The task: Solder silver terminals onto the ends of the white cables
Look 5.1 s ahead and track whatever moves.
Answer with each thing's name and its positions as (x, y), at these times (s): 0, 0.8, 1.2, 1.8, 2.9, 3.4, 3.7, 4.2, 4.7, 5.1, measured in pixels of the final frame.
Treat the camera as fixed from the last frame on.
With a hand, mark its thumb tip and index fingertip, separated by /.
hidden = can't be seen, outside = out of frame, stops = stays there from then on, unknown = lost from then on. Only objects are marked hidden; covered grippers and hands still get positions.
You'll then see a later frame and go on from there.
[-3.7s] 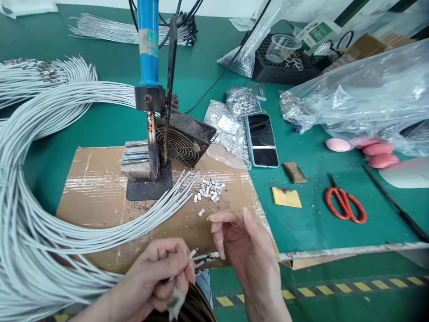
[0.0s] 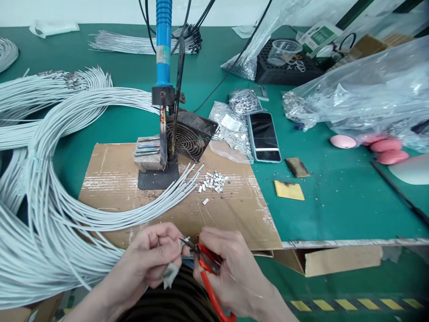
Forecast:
red-handled scissors: (208, 271) (221, 274) (208, 271) (206, 271) hidden hidden hidden (347, 210) stops
white cable: (173, 249) (178, 256) (174, 249) (173, 247) (160, 239) (158, 228) (164, 230) (175, 249) (182, 253) (183, 269)
thin solder wire: (231, 273) (248, 264) (233, 279) (234, 282) hidden hidden hidden (244, 275) hidden hidden
left hand: (185, 240)/(182, 252) (190, 243)/(186, 263) (186, 240)/(181, 258) (185, 235)/(181, 256) (164, 225)/(166, 241) (166, 217)/(169, 229) (172, 221)/(169, 234) (181, 248)/(187, 259) (181, 254)/(186, 273) (187, 264)/(192, 278)
right hand: (203, 263)/(218, 266) (202, 281)/(221, 281) (202, 262)/(216, 268) (198, 263)/(217, 270) unknown

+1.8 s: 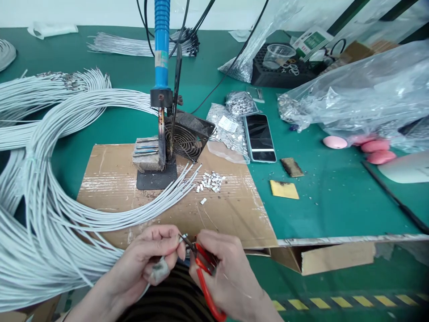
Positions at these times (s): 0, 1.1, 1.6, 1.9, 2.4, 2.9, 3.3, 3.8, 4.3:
red-handled scissors: (204, 268) hidden hidden hidden (337, 207) stops
white cable: (172, 246) (159, 237) (156, 227) (163, 229) (174, 248) (180, 252) (182, 267) (175, 256) (168, 241)
thin solder wire: (231, 279) hidden hidden hidden (240, 271) hidden hidden hidden (221, 278)
left hand: (183, 234)/(179, 255) (163, 224)/(165, 240) (164, 216)/(168, 228) (170, 220)/(168, 234) (180, 247)/(185, 257) (179, 253)/(185, 271) (185, 262)/(190, 277) (179, 252)/(181, 270) (174, 231)/(167, 237)

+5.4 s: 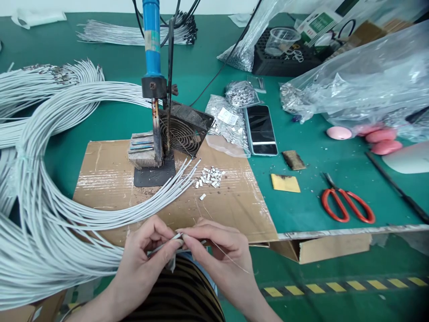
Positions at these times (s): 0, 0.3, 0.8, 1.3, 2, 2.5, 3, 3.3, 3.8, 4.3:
white cable: (168, 241) (169, 243) (173, 255) (171, 243) (174, 234) (171, 232) (155, 217) (154, 214) (154, 210) (155, 209)
thin solder wire: (223, 253) (226, 254) (227, 244) (235, 250) (218, 260) (217, 246) (243, 219) (234, 223) (216, 210) (206, 214)
small silver terminal: (202, 197) (202, 197) (202, 197) (202, 197) (202, 197) (202, 197) (202, 197) (197, 196) (180, 201) (170, 203)
left hand: (177, 237)/(172, 249) (179, 239)/(175, 250) (185, 251)/(178, 272) (180, 235)/(178, 257) (184, 222)/(178, 235) (177, 221)/(174, 236) (169, 207)/(161, 218) (167, 206)/(162, 211) (164, 202)/(161, 212) (164, 202)/(162, 212)
right hand: (184, 238)/(174, 236) (183, 239)/(175, 240) (187, 254)/(190, 264) (189, 238)/(182, 247) (183, 232)/(179, 234) (184, 220)/(189, 241) (215, 188)/(215, 205) (197, 196)/(202, 201) (181, 197)/(179, 198) (172, 203)/(168, 201)

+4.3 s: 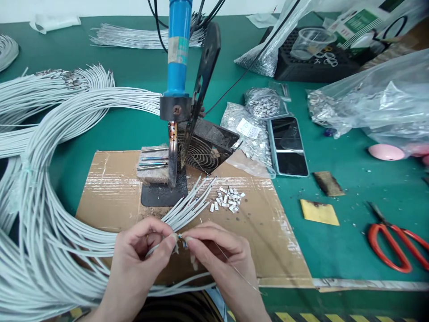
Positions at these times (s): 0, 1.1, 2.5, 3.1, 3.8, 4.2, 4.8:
white cable: (164, 241) (168, 244) (160, 227) (159, 226) (158, 222) (157, 220) (155, 214)
thin solder wire: (230, 263) (237, 259) (212, 262) (215, 249) (212, 233) (194, 261) (197, 218)
small silver terminal: (184, 241) (187, 239) (177, 219) (177, 219) (176, 214) (176, 210) (173, 205)
left hand: (174, 233)/(172, 245) (183, 239)/(177, 250) (175, 220)/(169, 230) (174, 218)/(170, 229) (174, 216)/(168, 227) (174, 212)/(169, 222) (169, 208)/(166, 216)
right hand: (185, 239)/(181, 236) (190, 233)/(188, 238) (199, 233)/(205, 259) (182, 232)/(190, 248) (229, 224)/(212, 215) (183, 224)/(181, 235) (202, 203)/(183, 210)

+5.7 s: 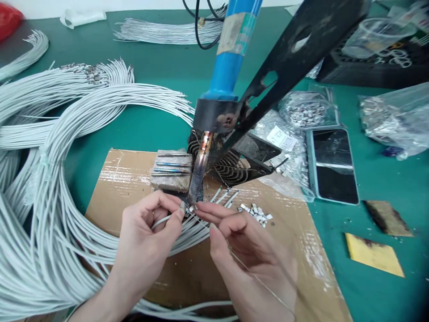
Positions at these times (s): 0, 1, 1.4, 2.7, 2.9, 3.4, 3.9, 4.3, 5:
left hand: (186, 210)/(184, 222) (187, 205)/(185, 215) (183, 202)/(183, 213) (186, 207)/(184, 216) stops
right hand: (207, 226)/(214, 243) (208, 221)/(215, 238) (207, 220)/(214, 236) stops

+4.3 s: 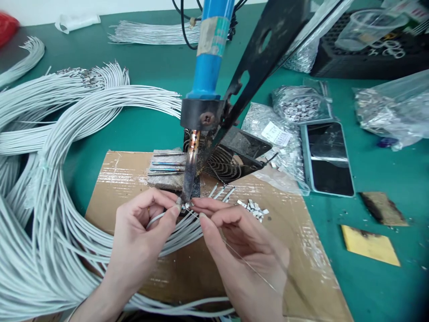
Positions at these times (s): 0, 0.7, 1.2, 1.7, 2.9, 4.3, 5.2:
white cable: (165, 214) (167, 214) (166, 215) (167, 216) (176, 265) hidden hidden
white cable: hidden hidden hidden hidden hidden outside (185, 281)
thin solder wire: (233, 250) (234, 253) (233, 254) (232, 254) (313, 250) (311, 279) (249, 290)
small silver terminal: (186, 206) (188, 206) (188, 207) (188, 207) (204, 256) hidden hidden
left hand: (181, 205)/(180, 215) (181, 205)/(180, 215) (179, 208)/(180, 218) (177, 208)/(181, 219) (190, 252)/(192, 271) outside (204, 273)/(195, 284)
right hand: (202, 214)/(206, 232) (201, 214)/(204, 232) (200, 215)/(201, 232) (200, 215)/(202, 230) (342, 229)/(284, 228) (310, 254)/(264, 255) (197, 276)/(194, 274)

